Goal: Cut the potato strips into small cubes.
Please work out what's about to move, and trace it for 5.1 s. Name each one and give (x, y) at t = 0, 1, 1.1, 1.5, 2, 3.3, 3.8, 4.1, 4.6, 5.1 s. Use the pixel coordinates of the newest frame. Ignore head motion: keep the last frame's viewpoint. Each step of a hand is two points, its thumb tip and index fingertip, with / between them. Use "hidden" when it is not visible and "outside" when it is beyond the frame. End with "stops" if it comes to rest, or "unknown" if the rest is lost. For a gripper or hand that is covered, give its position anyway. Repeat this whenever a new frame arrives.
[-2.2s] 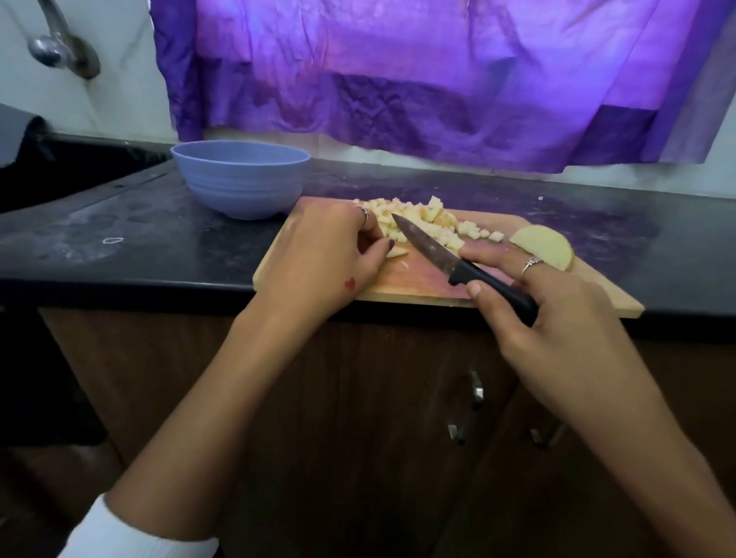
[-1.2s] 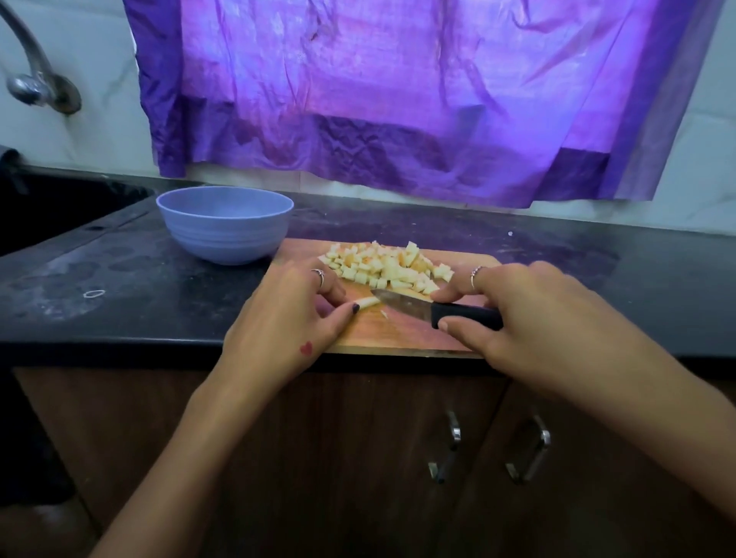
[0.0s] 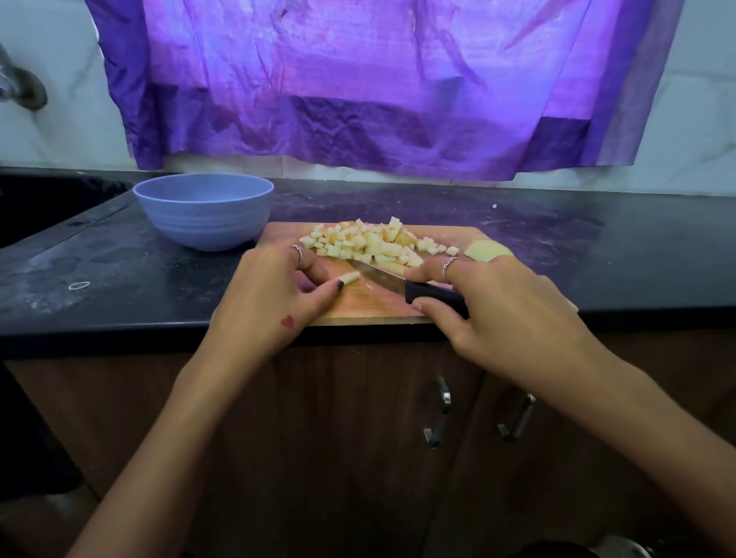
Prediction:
black-handled paring knife: (407, 289) (398, 294) (396, 294) (379, 284) (385, 288) (370, 290) (385, 290) (378, 296) (393, 292) (358, 293)
left hand: (345, 281)/(335, 290) (339, 282)/(333, 285) (340, 280)/(334, 286) (342, 281)/(339, 287) (340, 278)/(335, 289) (342, 276)/(327, 293) (329, 281)/(327, 279) (331, 279)/(333, 281) stops
right hand: (408, 284)/(391, 246) (397, 291)/(383, 257) (396, 294)/(382, 261) (378, 288)/(369, 264) (387, 288)/(375, 261) (367, 288)/(361, 263) (385, 290)/(379, 257) (373, 288)/(365, 261) (388, 282)/(382, 256) (353, 286)/(347, 264)

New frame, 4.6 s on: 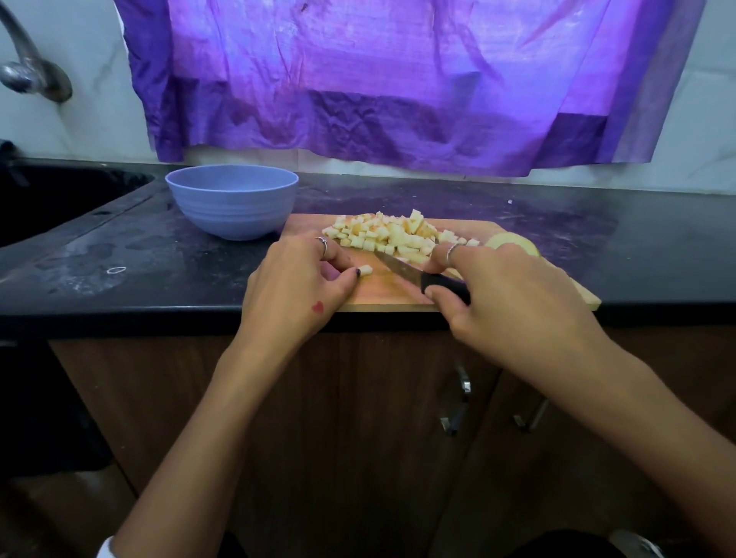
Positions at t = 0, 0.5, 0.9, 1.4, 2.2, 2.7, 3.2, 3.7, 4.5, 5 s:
black-handled paring knife: (423, 280) (388, 281) (403, 279) (389, 282) (387, 289) (377, 282) (394, 293) (474, 290) (468, 224) (475, 225)
left hand: (364, 264)/(358, 269) (361, 266)/(359, 272) (364, 264)/(360, 271) (359, 264)/(353, 265) (351, 259)/(347, 261) (351, 264)/(348, 269) (334, 256)/(329, 255) (317, 240)/(319, 228) (381, 236)/(373, 211) (428, 251)/(433, 246)
right hand: (420, 270)/(412, 245) (384, 274)/(377, 253) (403, 277)/(397, 249) (386, 280)/(379, 258) (381, 288)/(374, 259) (378, 281)/(369, 259) (414, 298)/(371, 263) (507, 298)/(483, 288) (480, 234)/(474, 224) (491, 230)/(483, 224)

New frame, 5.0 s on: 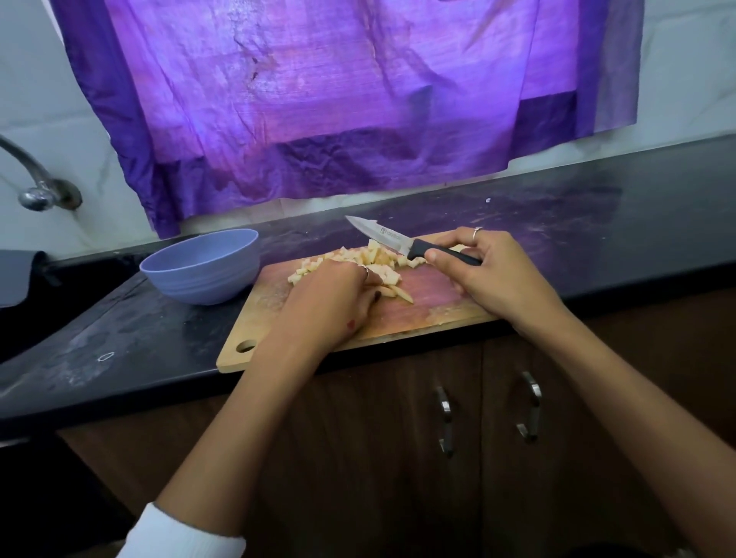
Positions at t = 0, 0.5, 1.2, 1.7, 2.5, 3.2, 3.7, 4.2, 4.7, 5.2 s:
black-handled paring knife: (413, 247) (413, 250) (365, 312) (355, 310) (336, 310) (333, 310) (345, 309) (330, 317) (326, 319) (340, 300)
potato strip: (385, 291) (355, 298) (311, 309) (314, 311) (312, 310) (310, 311) (307, 314) (305, 311) stops
left hand: (376, 281)/(384, 273) (348, 262)/(356, 255) (297, 296)/(299, 288) (303, 300)/(307, 294) (306, 301)/(309, 293) (302, 301)/(308, 295) (304, 299)/(306, 295) (298, 299)/(298, 292) (294, 300)/(294, 294) (293, 302)/(287, 298)
right hand: (428, 250)/(423, 244) (426, 254)/(419, 246) (372, 318)/(354, 288) (359, 308)/(343, 282) (330, 308)/(325, 294) (330, 309)/(323, 293) (342, 307)/(336, 290) (327, 315)/(313, 295) (321, 318)/(308, 300) (337, 300)/(327, 278)

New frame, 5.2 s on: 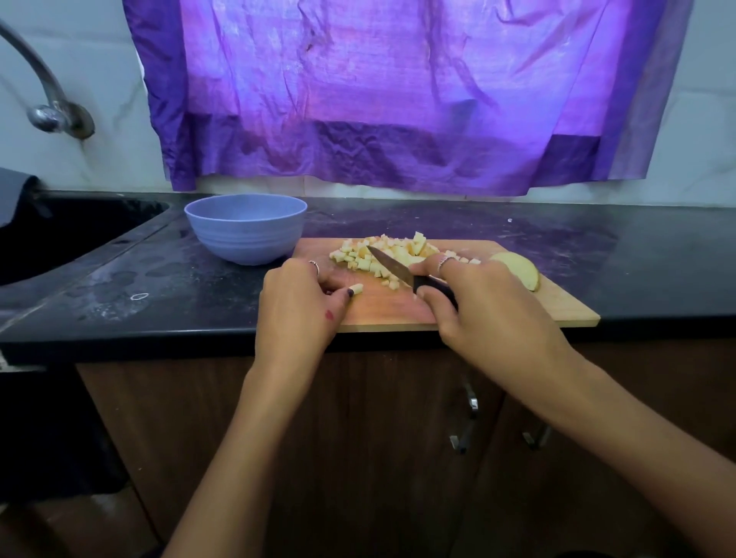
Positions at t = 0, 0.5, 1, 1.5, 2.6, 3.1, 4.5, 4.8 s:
black-handled paring knife: (414, 281) (389, 296) (403, 298) (371, 298) (378, 304) (378, 304) (420, 276) (451, 255)
left hand: (350, 276)/(340, 272) (348, 277)/(343, 276) (347, 277)/(341, 276) (341, 277)/(342, 274) (336, 278)/(337, 279) (334, 276)/(335, 276) (352, 253)/(350, 251) (336, 251)/(340, 225)
right hand: (415, 280)/(401, 257) (389, 289)/(374, 273) (401, 296)/(385, 274) (372, 292)/(362, 278) (377, 298)/(368, 286) (374, 300)/(361, 279) (428, 267)/(424, 255) (459, 249)/(459, 241)

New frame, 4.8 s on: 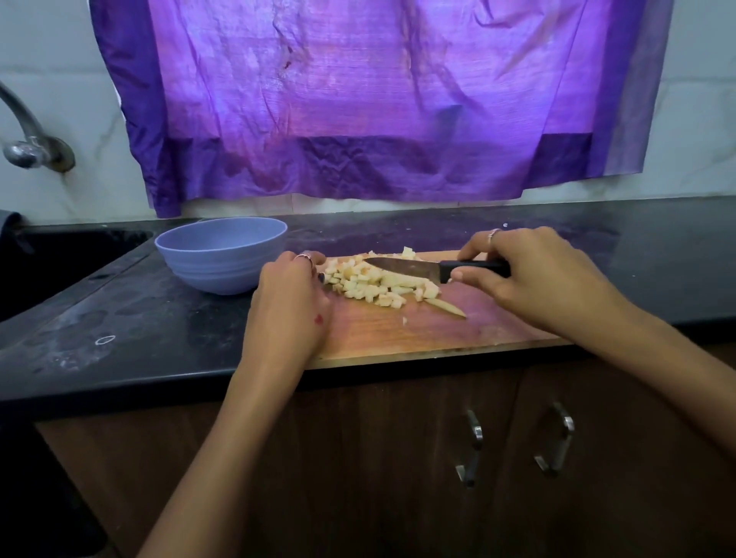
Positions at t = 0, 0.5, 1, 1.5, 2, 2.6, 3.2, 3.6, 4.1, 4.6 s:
black-handled paring knife: (440, 272) (496, 244) (496, 250) (424, 318) (427, 332) (421, 322) (397, 326) (422, 323) (391, 326) (419, 320)
potato strip: (445, 307) (453, 308) (412, 314) (366, 320) (363, 319) (363, 317) (360, 322) (360, 320) (354, 319) (354, 322)
left hand: (317, 275)/(321, 246) (444, 295)/(462, 287) (414, 296)/(419, 287) (356, 304)/(346, 314) (354, 302)/(344, 310) (356, 301)/(348, 307) (357, 303)/(351, 309) (354, 303)/(342, 311) (348, 310)/(349, 314) (347, 312)/(342, 316)
right hand: (448, 266)/(448, 255) (514, 247)/(508, 258) (509, 255)/(506, 257) (431, 333)/(412, 282) (434, 343)/(409, 313) (427, 333)/(401, 294) (398, 336)/(378, 301) (432, 334)/(402, 291) (393, 335)/(374, 304) (424, 329)/(400, 286)

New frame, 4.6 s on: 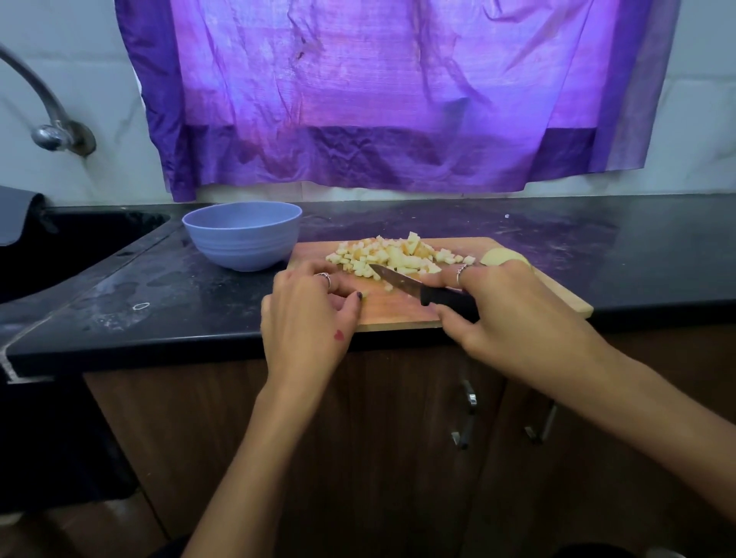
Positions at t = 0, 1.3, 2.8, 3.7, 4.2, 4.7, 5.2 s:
black-handled paring knife: (422, 292) (404, 307) (399, 306) (395, 306) (424, 289) (460, 290) (541, 215)
left hand: (357, 287)/(352, 291) (353, 290)/(350, 295) (349, 278)/(346, 281) (348, 279)/(345, 285) (355, 276)/(351, 279) (365, 254)/(359, 254) (488, 261)/(465, 236)
right hand: (427, 300)/(406, 262) (407, 315)/(384, 281) (404, 315)/(382, 285) (399, 311)/(385, 287) (428, 298)/(409, 274) (475, 299)/(458, 282) (559, 226)/(549, 224)

